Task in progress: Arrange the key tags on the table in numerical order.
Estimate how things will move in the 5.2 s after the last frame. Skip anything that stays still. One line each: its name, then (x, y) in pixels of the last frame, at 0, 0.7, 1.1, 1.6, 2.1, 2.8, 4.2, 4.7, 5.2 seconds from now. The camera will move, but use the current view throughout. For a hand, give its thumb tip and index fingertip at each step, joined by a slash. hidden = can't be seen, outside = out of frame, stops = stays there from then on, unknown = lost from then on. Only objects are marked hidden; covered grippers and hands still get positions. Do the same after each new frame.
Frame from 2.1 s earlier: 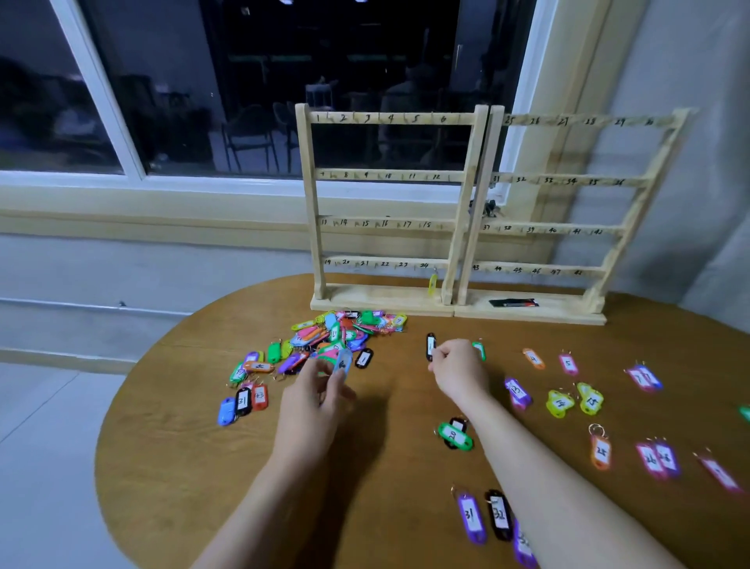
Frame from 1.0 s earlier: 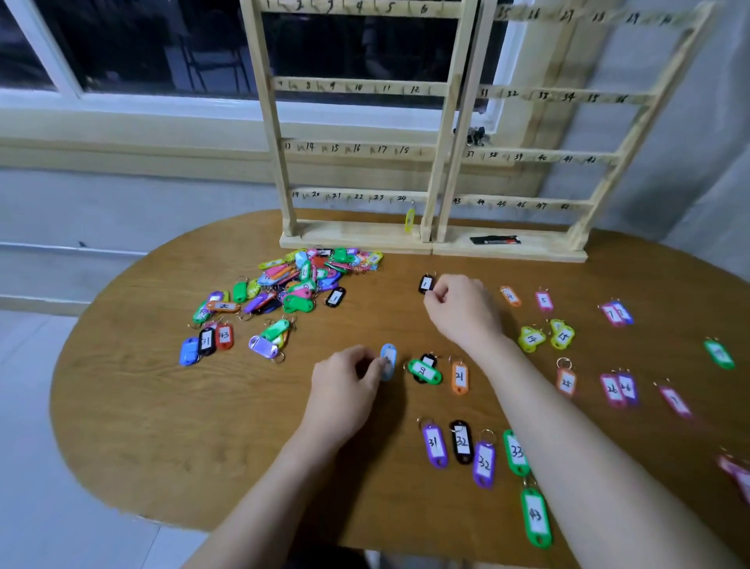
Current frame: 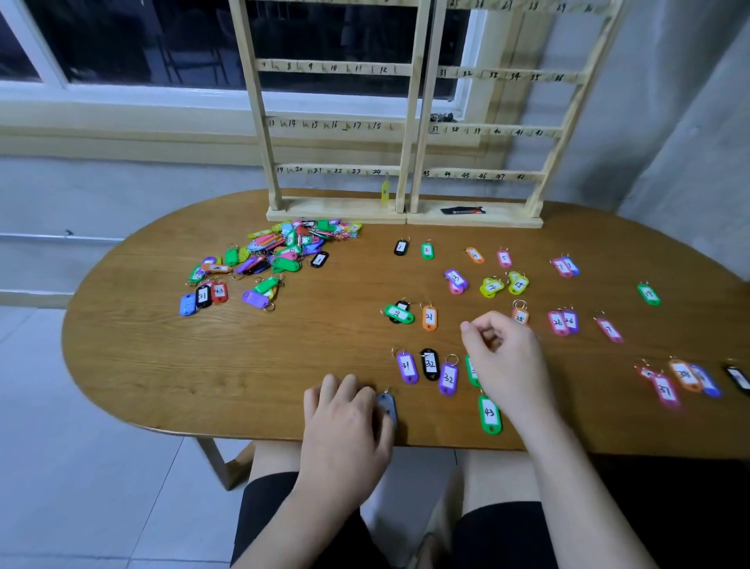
light blue key tag 40: (388, 409) (367, 409) stops
purple key tag 44: (255, 299) (255, 299) (253, 304) (229, 285) (229, 284) (230, 287) (385, 284) (510, 355) (538, 423)
green key tag 19: (266, 284) (266, 284) (266, 284) (270, 281) (275, 275) (288, 270) (451, 301) (576, 328) (620, 340)
left hand: (379, 412)/(366, 426) (231, 318)/(221, 312) (246, 306)/(250, 301) (220, 295)/(226, 296) (223, 296)/(230, 303) (228, 295)/(225, 306) (384, 299)/(393, 265) (509, 350)/(517, 346) (552, 404)/(544, 401)
right hand: (467, 323)/(467, 344) (329, 312)/(330, 319) (271, 282)/(265, 266) (282, 272)/(279, 271) (287, 269)/(288, 276) (290, 273)/(293, 273) (452, 292)/(448, 290) (574, 319)/(566, 310) (615, 332)/(610, 323)

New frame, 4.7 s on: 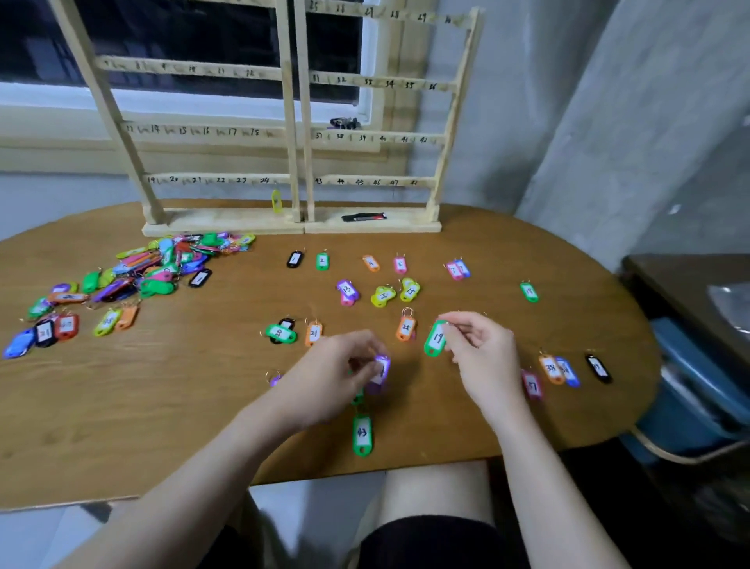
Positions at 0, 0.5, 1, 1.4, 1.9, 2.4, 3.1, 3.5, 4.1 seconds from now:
purple key tag 44: (381, 370) (410, 437) stops
green key tag 19: (437, 338) (472, 348) (542, 311) (541, 291) (536, 294) stops
yellow key tag 45: (108, 321) (108, 321) (108, 321) (108, 321) (108, 321) (108, 321) (98, 314) (89, 312) (32, 313)
orange key tag 39: (127, 316) (127, 316) (127, 316) (127, 316) (127, 316) (127, 316) (125, 316) (124, 310) (71, 314)
left hand: (378, 366)/(385, 361) (420, 416)/(416, 414) (437, 366)/(427, 358) (455, 341)/(449, 333) (411, 326)/(409, 324) (209, 339)/(206, 339) (94, 324)/(91, 322) (79, 327)/(78, 333) (19, 326)/(33, 330)
right hand: (446, 326)/(437, 318) (482, 336)/(476, 328) (548, 298)/(540, 295) (549, 277)/(541, 276) (501, 269)/(495, 267) (288, 284)/(283, 291) (108, 320)/(127, 303) (137, 302)/(142, 307) (111, 317)/(113, 298)

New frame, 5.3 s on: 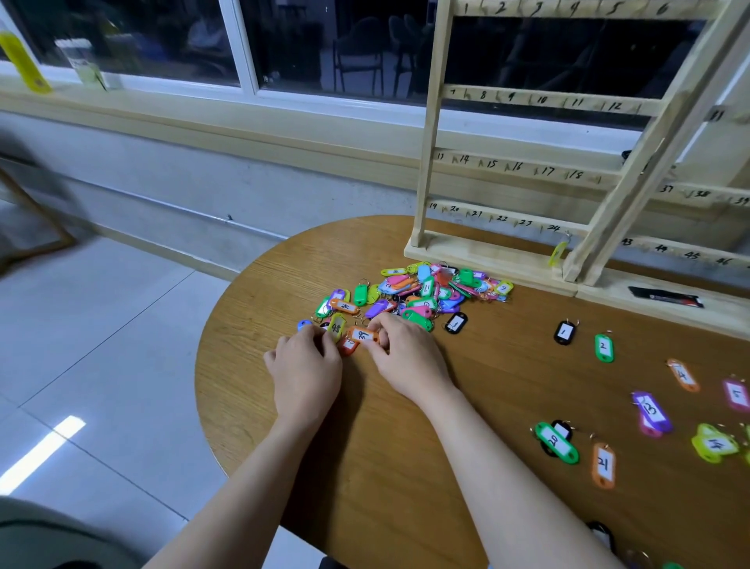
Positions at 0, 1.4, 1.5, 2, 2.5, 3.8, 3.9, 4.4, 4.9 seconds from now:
yellow key tag 45: (335, 327) (551, 404) (655, 473) outside outside hidden hidden outside hidden
orange key tag 39: (363, 336) outside outside outside outside outside outside hidden hidden
left hand: (323, 332)/(325, 339) (523, 398)/(523, 417) (617, 463)/(611, 485) outside outside outside outside (736, 568)/(719, 568) (433, 385)/(432, 391)
right hand: (364, 336)/(370, 329) outside outside outside outside outside outside outside (562, 379)/(556, 393)

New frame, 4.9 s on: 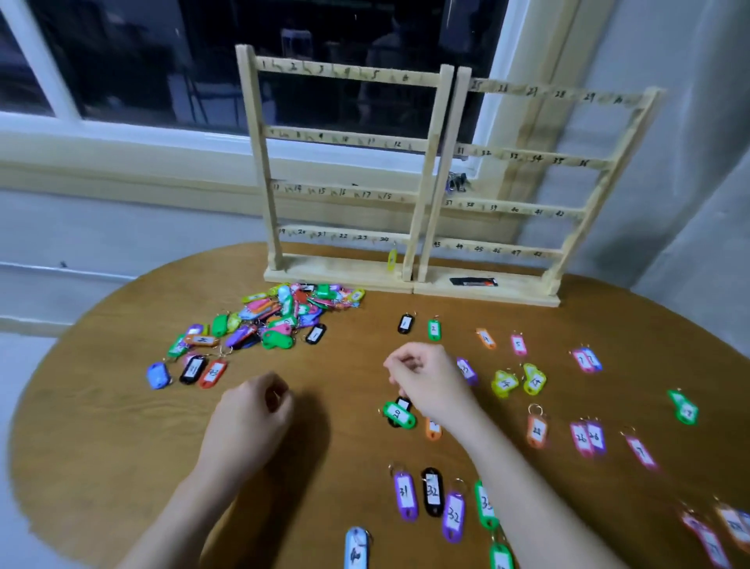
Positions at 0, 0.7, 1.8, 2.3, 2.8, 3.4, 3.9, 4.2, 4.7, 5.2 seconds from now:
black key tag 1: (315, 333) (309, 334) (336, 312) (399, 320) hidden hidden hidden (402, 326) stops
green key tag 2: (278, 340) (278, 349) (269, 333) (276, 335) (417, 319) (435, 330) stops
green key tag 9: hidden (282, 324) (282, 324) (282, 324) (282, 324) (282, 324) (282, 324) (282, 324) (288, 321) (275, 306)
left hand: (289, 394)/(287, 399) (269, 352)/(274, 340) (259, 341)/(259, 350) (262, 345)/(263, 340) (413, 318)/(409, 327) (425, 316)/(416, 330) (260, 332)/(257, 333) (280, 329)/(270, 318) (288, 323)/(278, 317) (266, 307)/(271, 314)
right hand: (390, 361)/(385, 373) (314, 330)/(315, 328) (348, 319)/(341, 328) (404, 322)/(399, 336) (465, 325)/(471, 350) (516, 327)/(523, 353) (365, 320)/(372, 341) (326, 323)/(326, 317) (302, 323)/(304, 311) (311, 323)/(307, 309)

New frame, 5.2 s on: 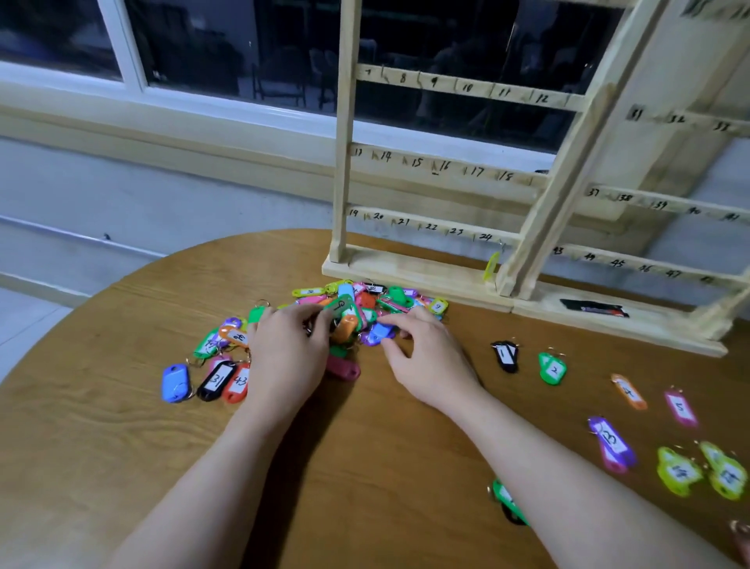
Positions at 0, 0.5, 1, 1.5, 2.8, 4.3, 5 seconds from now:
green key tag 9: (337, 307) (338, 308) (340, 312) (343, 313) (410, 326) (679, 409) outside
pink key tag 3: hidden hidden (381, 329) (392, 324) (504, 333) hidden (590, 377)
left hand: (328, 308)/(332, 318) (331, 308)/(336, 319) (331, 308)/(333, 314) (335, 309)/(337, 321) (404, 343)/(397, 351) (652, 402)/(652, 428) outside
right hand: (383, 337)/(377, 317) (380, 335)/(386, 340) (379, 332)/(378, 317) (410, 312)/(404, 330) (522, 341)/(507, 360) outside outside

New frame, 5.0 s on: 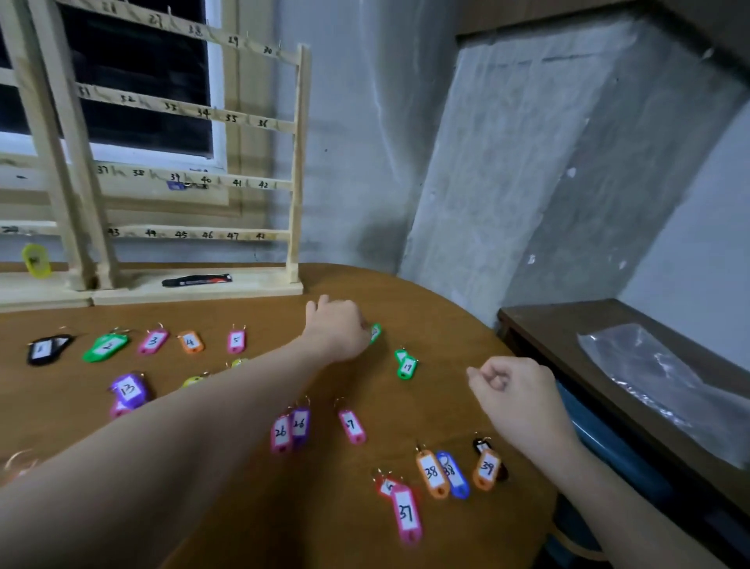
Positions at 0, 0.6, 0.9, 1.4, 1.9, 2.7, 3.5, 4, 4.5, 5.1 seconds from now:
blue key tag: outside outside outside outside outside outside outside outside outside (10, 348)
yellow key tag 6: outside outside outside outside outside outside outside outside outside (241, 318)
left hand: (367, 323)/(360, 331) (307, 291)/(291, 305) (93, 292)/(73, 312) outside outside outside outside outside outside outside
right hand: (470, 370)/(493, 402) (425, 355)/(452, 386) (308, 343)/(332, 371) outside outside outside outside outside outside (245, 322)/(238, 334)

